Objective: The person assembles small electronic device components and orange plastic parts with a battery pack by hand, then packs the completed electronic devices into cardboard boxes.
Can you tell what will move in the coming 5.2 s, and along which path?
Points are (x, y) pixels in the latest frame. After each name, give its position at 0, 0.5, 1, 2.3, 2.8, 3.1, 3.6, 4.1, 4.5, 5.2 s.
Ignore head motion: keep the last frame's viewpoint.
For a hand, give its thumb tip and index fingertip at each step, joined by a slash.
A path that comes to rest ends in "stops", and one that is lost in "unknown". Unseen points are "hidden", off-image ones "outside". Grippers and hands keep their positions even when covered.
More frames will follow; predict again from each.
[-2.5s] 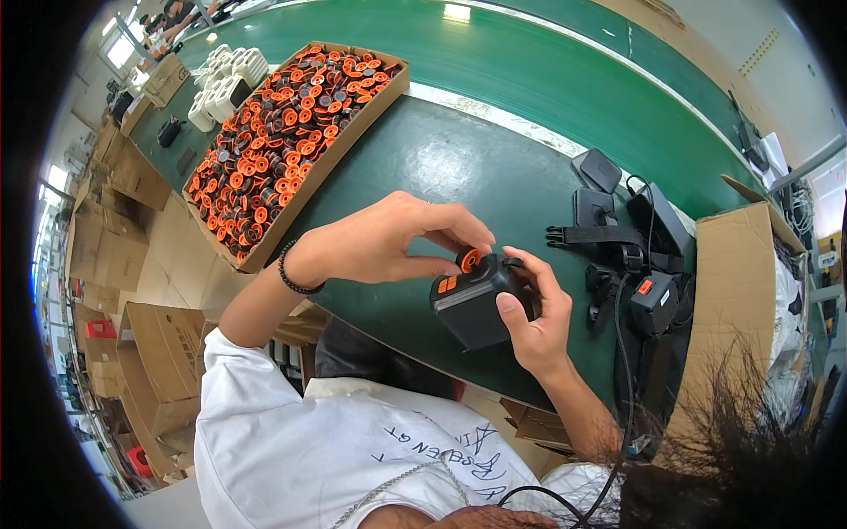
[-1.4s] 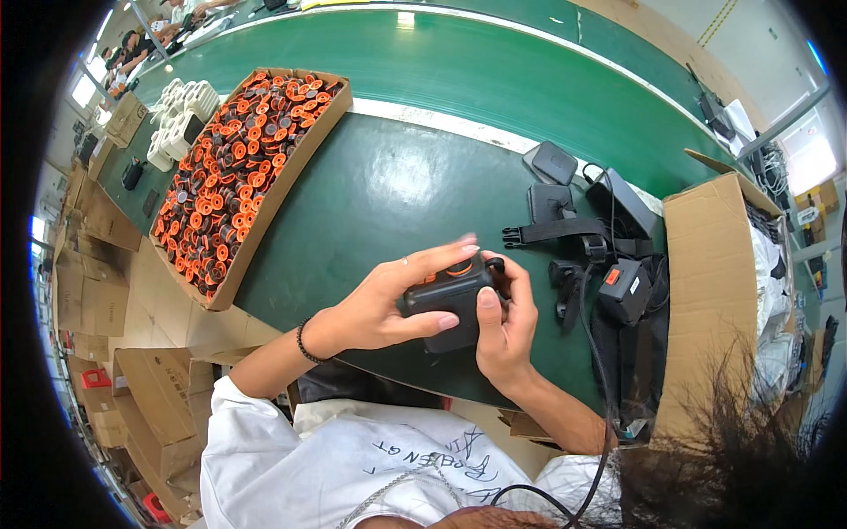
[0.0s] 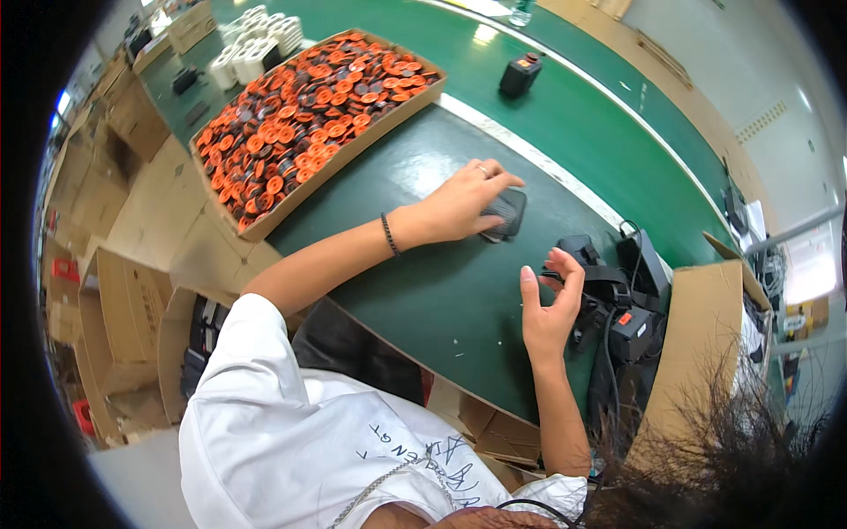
black speaker with orange buttons: hidden (195, 318) (233, 312) (529, 259) (526, 230) (534, 233) (542, 234) (546, 249) stops
black square cover panel: (504, 212) (553, 257) (556, 252) (562, 268) (537, 273) (525, 275) (525, 279) (518, 297) (514, 292) (512, 282)
black square cover panel: (500, 221) (504, 254) (504, 254) hidden hidden hidden hidden hidden hidden hidden
left hand: (498, 223)/(523, 187) (282, 315)/(279, 307) (251, 319)/(240, 306) (512, 204)/(555, 251) (503, 209)/(526, 230) (506, 226)/(516, 206) (514, 267)/(517, 205) (506, 285)/(524, 217) (510, 267)/(526, 223) (520, 248)/(527, 218)
right hand: (526, 273)/(555, 250) (539, 309)/(552, 277) (553, 277)/(570, 260) (572, 281)/(573, 257) (551, 276)/(571, 256) (537, 279)/(565, 261) (529, 285)/(560, 265) (565, 281)/(538, 263) (551, 285)/(550, 258) (554, 276)/(540, 260)

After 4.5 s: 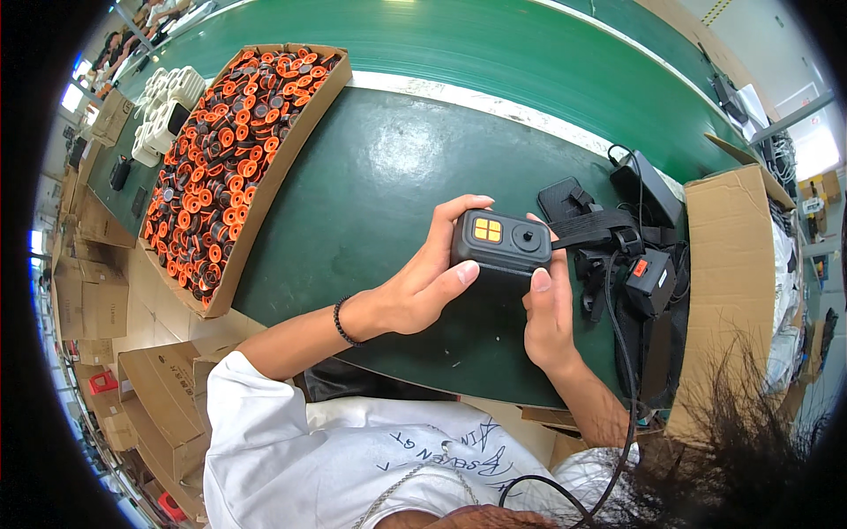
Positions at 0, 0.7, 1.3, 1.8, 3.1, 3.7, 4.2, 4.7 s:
black speaker with orange buttons: (500, 251) (503, 250) (501, 252) (499, 250) (496, 243) (508, 230) (517, 233) (502, 255)
black square cover panel: (499, 279) (495, 268) (486, 272) (481, 272) (469, 252) (506, 233) (516, 242) (502, 274)
left hand: (475, 268)/(486, 198) (481, 241)/(487, 190) unknown
right hand: (537, 268)/(531, 226) (538, 254)/(521, 232) (512, 289)/(527, 226) (502, 295)/(530, 231) (490, 291)/(532, 217) (507, 275)/(532, 206) (511, 286)/(537, 213) (527, 271)/(533, 228)

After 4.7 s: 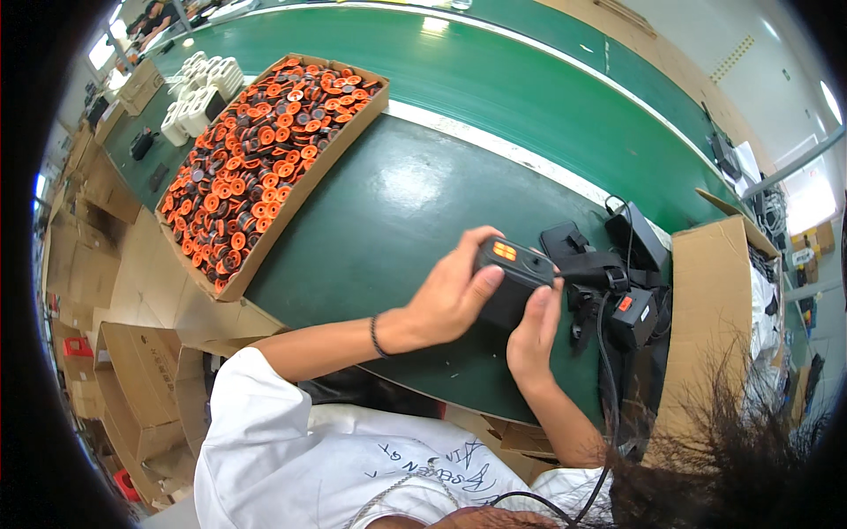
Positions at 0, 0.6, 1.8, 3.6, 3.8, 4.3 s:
black speaker with orange buttons: (512, 279) (538, 288) (485, 332) (446, 90) stops
black speaker with orange buttons: hidden hidden hidden (270, 361) (248, 378) (328, 343)
black square cover panel: (508, 299) (549, 299) (482, 348) hidden hidden hidden
black square cover panel: hidden (476, 266) (476, 266) (521, 262) (552, 255) (528, 303)
orange and black round knob: hidden hidden (495, 293) (466, 72) stops
left hand: (499, 269)/(495, 234) (371, 143)/(369, 123) (476, 301)/(495, 285) (277, 364)/(261, 358) (239, 375)/(239, 371) (264, 369)/(351, 277)
right hand: (530, 297)/(537, 264) (591, 280)/(567, 264) (505, 313)/(506, 301) (529, 254)/(532, 238) (573, 250)/(570, 232) (534, 297)/(543, 261)

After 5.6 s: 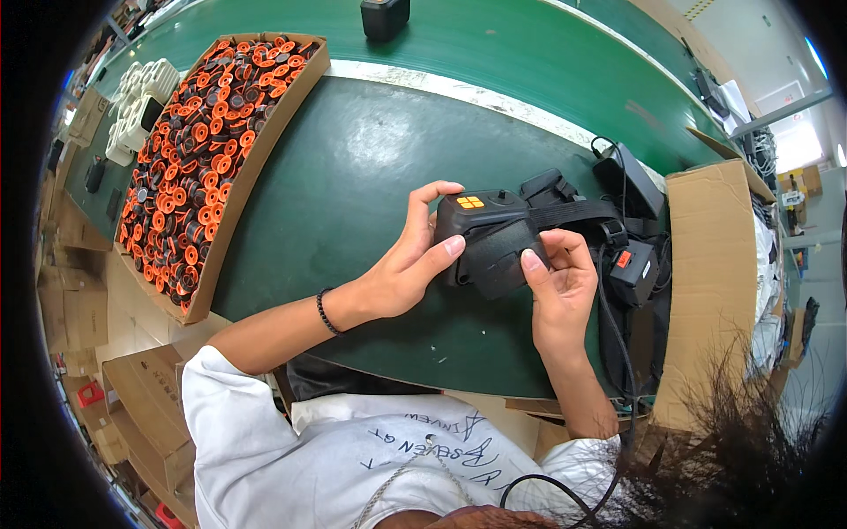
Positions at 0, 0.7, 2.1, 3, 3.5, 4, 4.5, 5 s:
black speaker with orange buttons: (479, 234) (479, 237) (482, 232) (487, 241) (495, 250) (495, 241) (491, 252) (487, 256)
black square cover panel: (506, 258) (491, 257) (487, 234) (480, 270) (489, 279) (489, 264) hidden hidden
left hand: (459, 239)/(460, 186) (465, 252)/(455, 188) (468, 278)/(463, 168) (460, 257)/(467, 191) (469, 280)/(464, 205) (453, 241)/(459, 208) (473, 280)/(475, 207) (467, 275)/(466, 209)
right hand: (523, 259)/(539, 238) (512, 261)/(534, 246) (485, 275)/(525, 207) (484, 290)/(521, 208) (504, 287)/(526, 223) (490, 281)/(519, 220) (500, 295)/(538, 213) (516, 294)/(523, 219)

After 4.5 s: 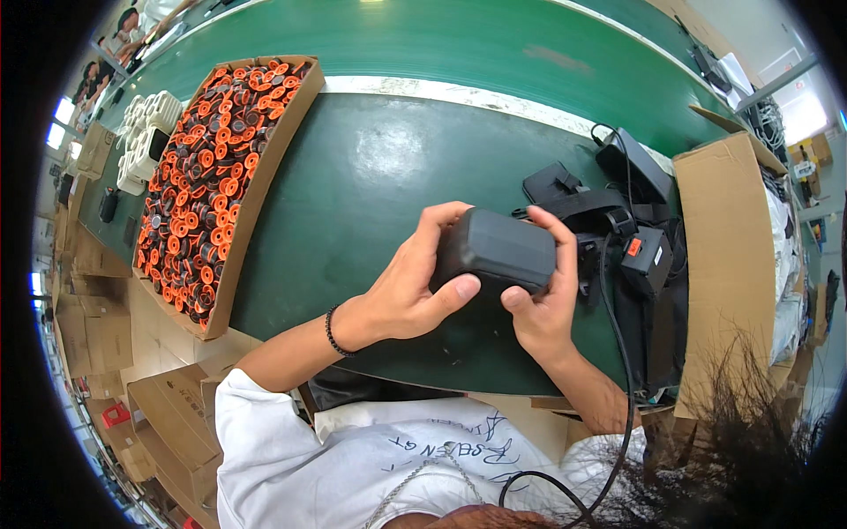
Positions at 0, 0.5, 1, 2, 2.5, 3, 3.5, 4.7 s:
black speaker with orange buttons: (494, 254) (491, 258) (498, 254) (498, 264) (487, 269) (474, 286) (483, 293) (587, 275)
black square cover panel: hidden hidden hidden hidden (502, 263) (487, 287) (485, 300) (600, 287)
left hand: (476, 282)/(474, 210) (469, 279)/(465, 213) (468, 265)/(481, 190) (477, 287)/(476, 216) (426, 258)/(425, 213) (252, 140)/(239, 137) (420, 253)/(425, 221) (498, 229)/(513, 202)
right hand: (503, 296)/(540, 210) (518, 294)/(524, 217) (479, 301)/(513, 215) (480, 304)/(527, 237) (501, 297)/(529, 229) (500, 283)/(518, 227) (497, 290)/(511, 234) (640, 266)/(626, 219)

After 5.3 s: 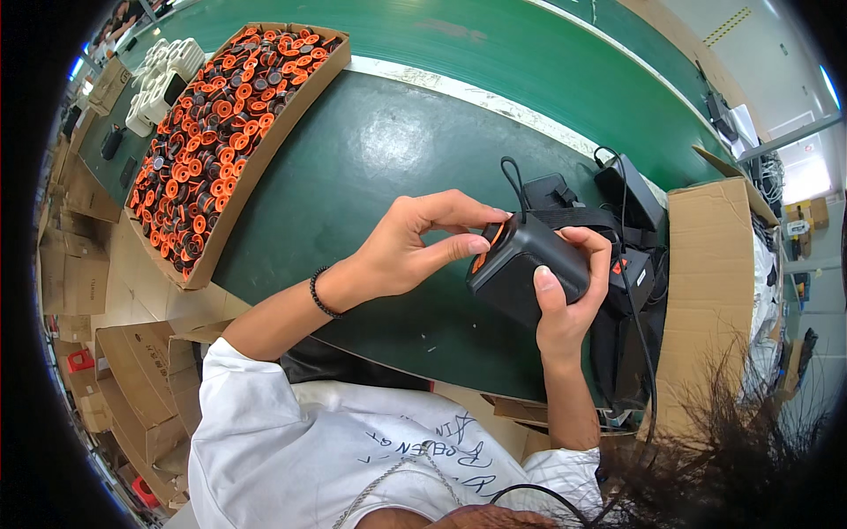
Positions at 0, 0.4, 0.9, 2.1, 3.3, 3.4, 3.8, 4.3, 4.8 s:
black speaker with orange buttons: (527, 270) (523, 283) (536, 271) (420, 9) stops
black speaker with orange buttons: hidden hidden hidden hidden (323, 348) (393, 328) (494, 265) (472, 247) (488, 244)
black square cover panel: hidden hidden hidden (498, 224) (494, 350) (493, 368) (520, 284) (485, 263) (511, 261)
black square cover panel: hidden hidden hidden (471, 228) (453, 250) (453, 250) hidden hidden hidden
orange and black round knob: (496, 234) (499, 237) (521, 229) outside outside outside outside hidden hidden
left hand: (483, 248)/(500, 221) (491, 242)/(503, 228) (514, 305)/(531, 214) (155, 358)/(147, 354) (269, 340)/(360, 284) (352, 372)/(417, 274) (482, 274)/(499, 204) (436, 197)/(473, 187) (457, 250)/(468, 202)
right hand: (536, 271)/(570, 232) (530, 280)/(567, 257) (560, 268)/(576, 246) (490, 236)/(507, 189) (486, 411)/(516, 270) (463, 425)/(514, 303) (468, 311)/(556, 234) (459, 294)/(494, 245) (466, 284)/(544, 224)

